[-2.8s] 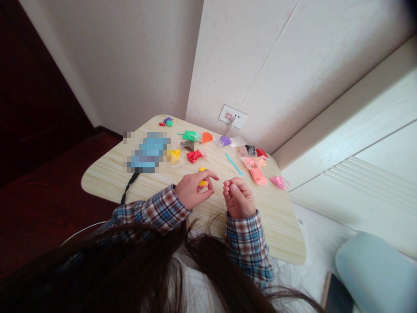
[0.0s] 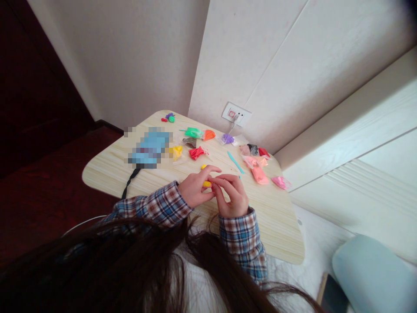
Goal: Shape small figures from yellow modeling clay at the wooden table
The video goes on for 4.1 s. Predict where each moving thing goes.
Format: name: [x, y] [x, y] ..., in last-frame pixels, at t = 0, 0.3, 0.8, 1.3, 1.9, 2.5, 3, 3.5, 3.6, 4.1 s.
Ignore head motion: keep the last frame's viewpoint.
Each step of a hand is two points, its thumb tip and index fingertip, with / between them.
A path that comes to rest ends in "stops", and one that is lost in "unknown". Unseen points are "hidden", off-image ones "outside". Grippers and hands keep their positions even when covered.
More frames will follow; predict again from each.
yellow and pink clay figure: [207, 184] [206, 184] [206, 184] [206, 183] [205, 182] [201, 177] [204, 177] [212, 178] [213, 178] [217, 183]
left hand: [216, 192]/[221, 174] [214, 192]/[221, 174] [213, 191]/[220, 174] [217, 191]/[221, 173] [216, 191]/[221, 173] [218, 183]/[216, 165] [215, 187]/[218, 164] [220, 180]/[220, 172] [221, 182]/[218, 176] [222, 192]/[221, 180]
right hand: [216, 184]/[209, 179] [215, 185]/[207, 179] [214, 186]/[206, 179] [220, 186]/[212, 180] [218, 187]/[210, 181] [226, 183]/[220, 180] [224, 182]/[223, 182] [234, 182]/[231, 185] [230, 182]/[230, 183] [229, 184]/[228, 183]

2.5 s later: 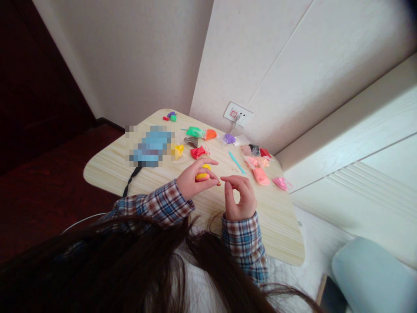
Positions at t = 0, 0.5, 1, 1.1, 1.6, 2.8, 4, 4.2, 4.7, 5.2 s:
yellow and pink clay figure: [203, 177] [205, 177] [213, 178] [215, 178] [218, 183] [218, 182] [220, 182] stops
left hand: [219, 183]/[217, 165] [216, 187]/[220, 164] [222, 180]/[222, 172] [223, 182]/[219, 176] [224, 192]/[222, 180] [223, 185]/[223, 180] [224, 187]/[222, 179] [223, 190]/[222, 179] [222, 189]/[221, 177] [225, 187]/[221, 179]
right hand: [228, 184]/[221, 180] [225, 182]/[225, 182] [235, 182]/[233, 186] [232, 183]/[232, 183] [231, 185]/[229, 183] [232, 186]/[228, 186] [229, 185]/[229, 184] stops

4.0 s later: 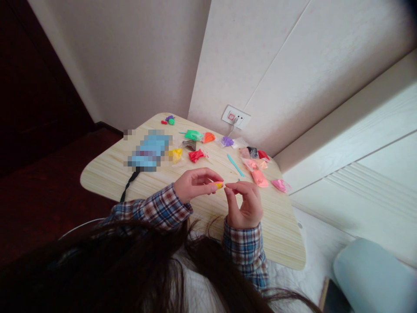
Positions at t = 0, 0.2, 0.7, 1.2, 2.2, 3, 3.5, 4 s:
left hand: [222, 190]/[220, 183] [221, 193]/[220, 182] [220, 193]/[219, 180] [223, 190]/[219, 183] [222, 188]/[217, 183] [221, 187]/[216, 182] [219, 186]/[215, 173] [218, 184]/[212, 176]
right hand: [227, 188]/[227, 187] [225, 188]/[226, 189] [225, 188]/[226, 188] [228, 189]/[226, 186] [227, 192]/[221, 181] [229, 192]/[221, 183] [221, 188]/[218, 180] [215, 190]/[219, 176]

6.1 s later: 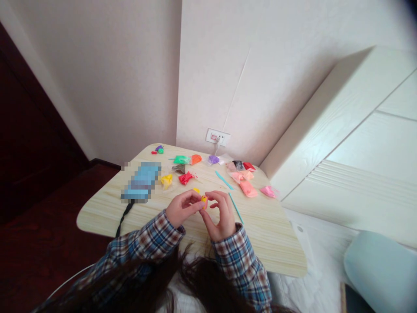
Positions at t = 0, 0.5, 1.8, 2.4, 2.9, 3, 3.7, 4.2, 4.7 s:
left hand: [208, 204]/[202, 204] [206, 204]/[202, 199] [205, 207]/[204, 196] [205, 205]/[208, 198] [206, 206]/[208, 200] [204, 205]/[207, 199] [203, 208]/[206, 196] [197, 199]/[199, 190] [197, 199]/[201, 189]
right hand: [203, 210]/[205, 196] [205, 209]/[205, 198] [204, 207]/[206, 196] [209, 207]/[206, 199] [213, 207]/[207, 201] [211, 207]/[207, 202] [204, 213]/[205, 200] [208, 217]/[201, 203] [211, 218]/[200, 204]

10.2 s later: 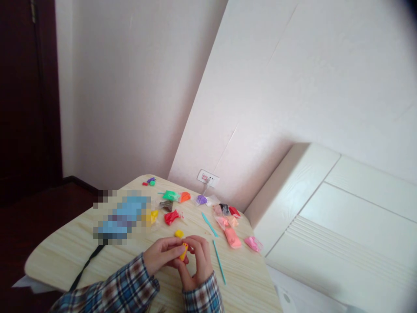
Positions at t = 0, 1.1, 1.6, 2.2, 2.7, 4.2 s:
left hand: [189, 248]/[192, 251] [185, 254]/[189, 244] stops

